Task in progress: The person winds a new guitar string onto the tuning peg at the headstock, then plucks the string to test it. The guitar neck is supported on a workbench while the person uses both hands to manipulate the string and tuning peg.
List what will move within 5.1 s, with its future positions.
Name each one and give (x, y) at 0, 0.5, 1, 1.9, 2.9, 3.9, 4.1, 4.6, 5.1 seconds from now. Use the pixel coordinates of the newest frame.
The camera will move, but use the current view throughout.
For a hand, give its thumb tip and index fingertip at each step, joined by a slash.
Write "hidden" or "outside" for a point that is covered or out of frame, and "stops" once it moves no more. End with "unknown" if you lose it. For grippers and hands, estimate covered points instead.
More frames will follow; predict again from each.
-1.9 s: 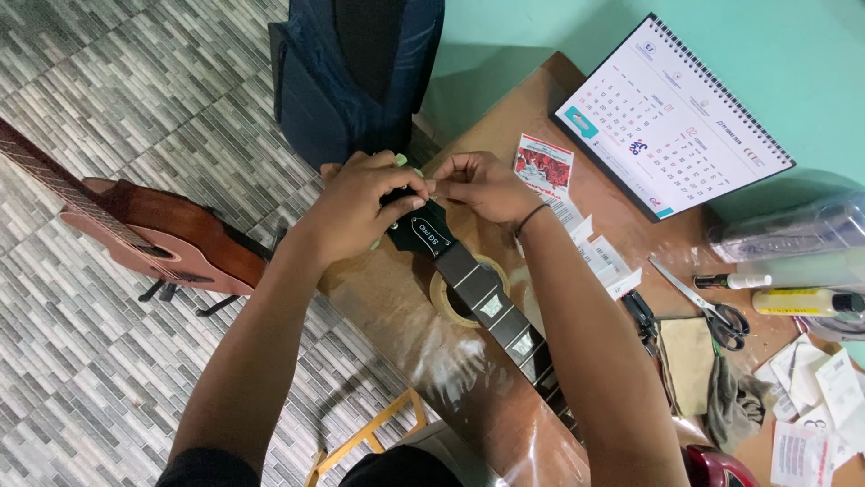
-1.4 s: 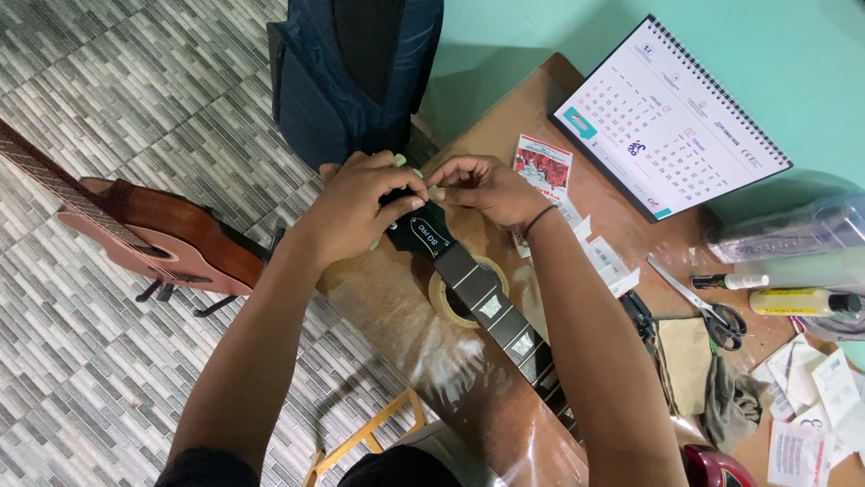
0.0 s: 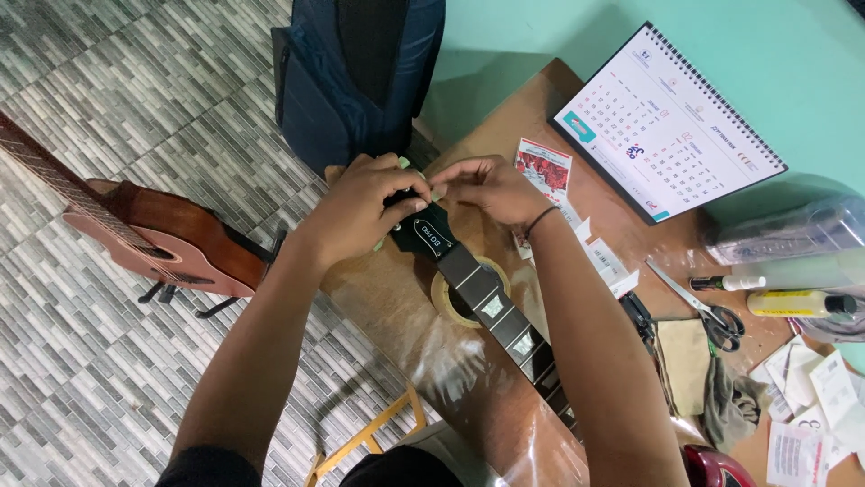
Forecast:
right hand: (431, 192)/(427, 184) (429, 191)/(437, 194) (472, 258)/(479, 256) (472, 259)/(477, 266) (457, 198)/(449, 182) (433, 192)/(440, 195) (437, 194)/(430, 188) (439, 186)/(440, 191) (434, 190)/(442, 202)

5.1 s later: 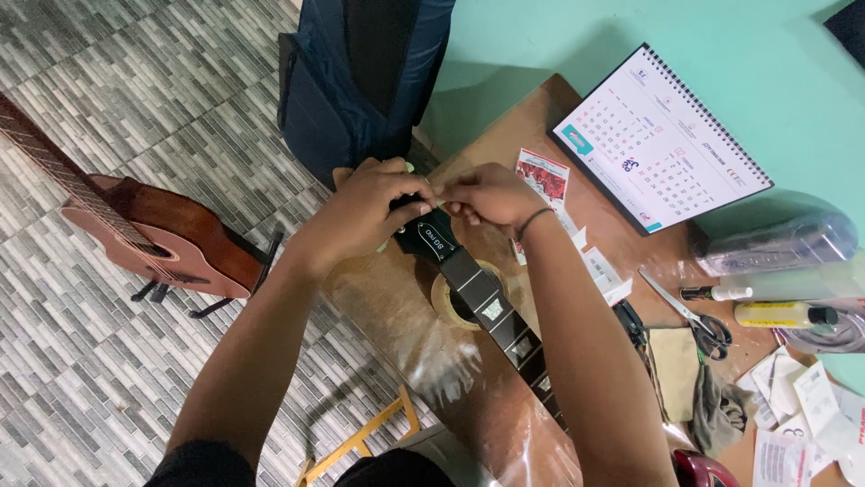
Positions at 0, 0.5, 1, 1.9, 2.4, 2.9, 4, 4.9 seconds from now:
right hand: (436, 193)/(444, 205) (437, 201)/(433, 190) (431, 194)/(441, 198) (439, 203)/(437, 196) (437, 199)/(441, 206) (439, 196)/(437, 189) (440, 203)/(436, 191) (444, 194)/(445, 197)

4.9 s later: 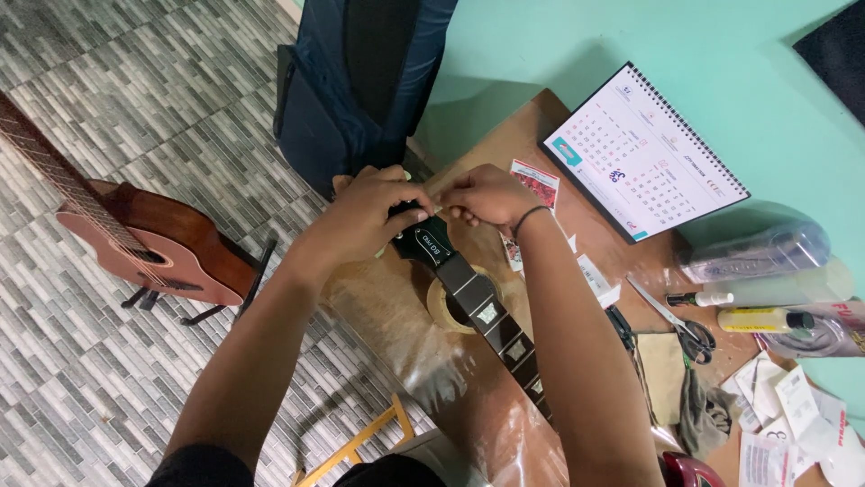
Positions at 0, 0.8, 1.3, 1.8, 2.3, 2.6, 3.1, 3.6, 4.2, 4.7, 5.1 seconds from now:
left hand: (426, 218)/(424, 214) (426, 217)/(419, 213) (427, 220)/(421, 214) (426, 216)/(419, 214) (424, 217)/(419, 218) (423, 216)/(422, 216) (428, 219)/(425, 212) (432, 218)/(424, 215) (422, 200)/(420, 220) (420, 205)/(421, 224) (425, 216)/(421, 213)
right hand: (440, 202)/(441, 205) (428, 201)/(433, 202) (432, 201)/(439, 205) (432, 206)/(431, 204) (447, 205)/(445, 203) (435, 205)/(437, 204) (463, 267)/(475, 270) (481, 235)/(478, 251) (434, 192)/(437, 203) (430, 205)/(428, 199) (443, 204)/(444, 195)

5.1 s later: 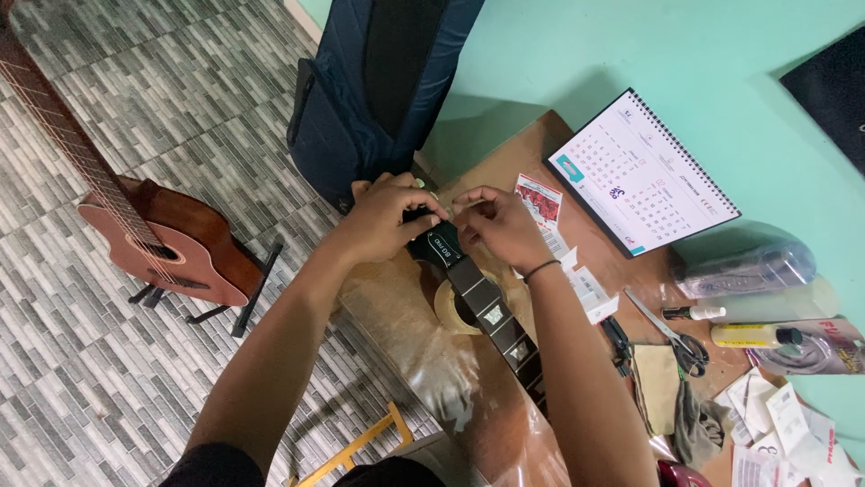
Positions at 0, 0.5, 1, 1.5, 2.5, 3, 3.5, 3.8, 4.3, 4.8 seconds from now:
right hand: (456, 211)/(457, 203) (446, 209)/(448, 208) (453, 210)/(456, 215) (446, 217)/(439, 201) (459, 212)/(452, 212) (443, 204)/(445, 210) (440, 205)/(447, 217) (449, 217)/(444, 203) (445, 209)/(443, 209) (448, 227)/(452, 219)

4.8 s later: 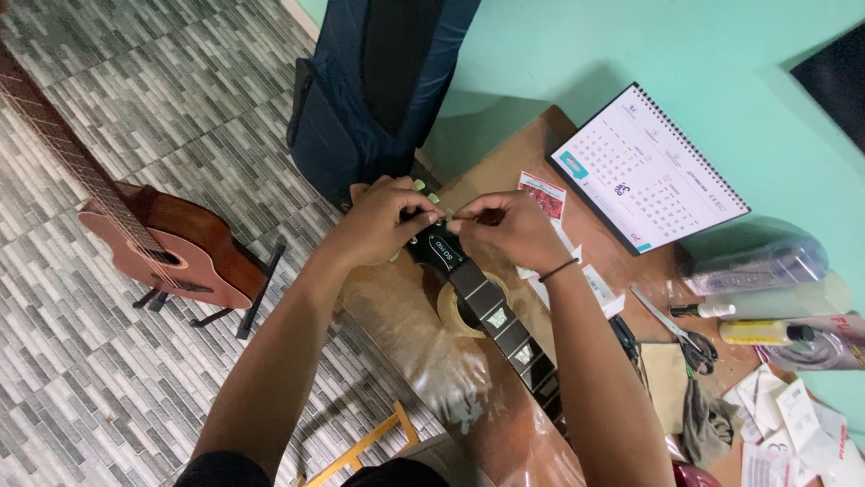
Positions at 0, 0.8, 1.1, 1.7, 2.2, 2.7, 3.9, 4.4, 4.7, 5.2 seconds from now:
left hand: (435, 217)/(433, 219) (435, 221)/(432, 220) (436, 224)/(434, 219) (440, 224)/(430, 218) (439, 226)/(438, 219) (446, 225)/(437, 222) (474, 235)/(445, 221) (480, 247)/(454, 219) (479, 250)/(452, 219) (472, 256)/(450, 218)
right hand: (450, 229)/(453, 221) (454, 224)/(456, 218) (455, 222)/(458, 220) (446, 205)/(450, 213) (446, 217)/(444, 209) (481, 275)/(493, 285) (459, 203)/(454, 206) (454, 213)/(447, 215) (447, 203)/(459, 228) (453, 192)/(461, 230)

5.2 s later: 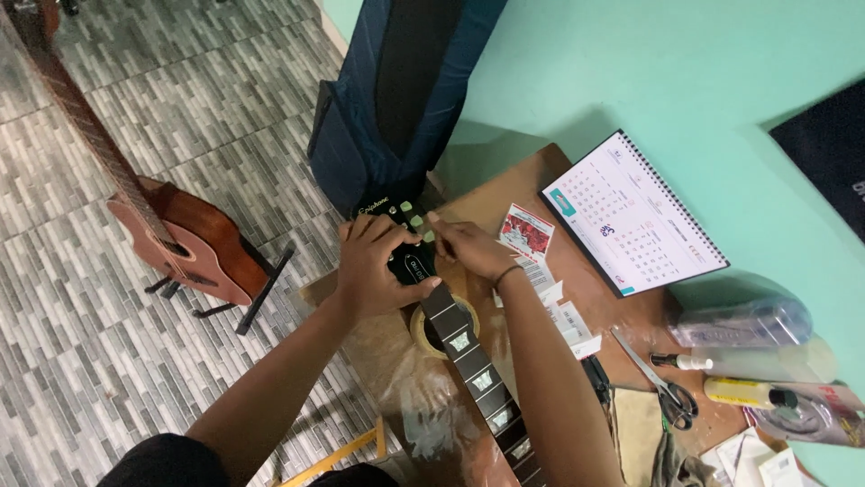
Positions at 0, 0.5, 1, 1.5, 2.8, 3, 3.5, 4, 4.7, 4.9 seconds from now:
left hand: (436, 279)/(419, 242) (440, 270)/(418, 245) (435, 266)/(418, 248) (435, 265)/(416, 246) (421, 259)/(415, 244) (432, 265)/(416, 246) (452, 312)/(417, 254) (454, 317)/(417, 246) (449, 320)/(418, 249) (440, 316)/(415, 244)
right hand: (431, 217)/(436, 254) (426, 222)/(429, 253) (440, 225)/(432, 238) (427, 228)/(435, 254) (428, 233)/(433, 252) (429, 231)/(431, 255) (433, 231)/(437, 253) (441, 224)/(435, 250) (438, 240)/(426, 229) (419, 244)/(433, 235)

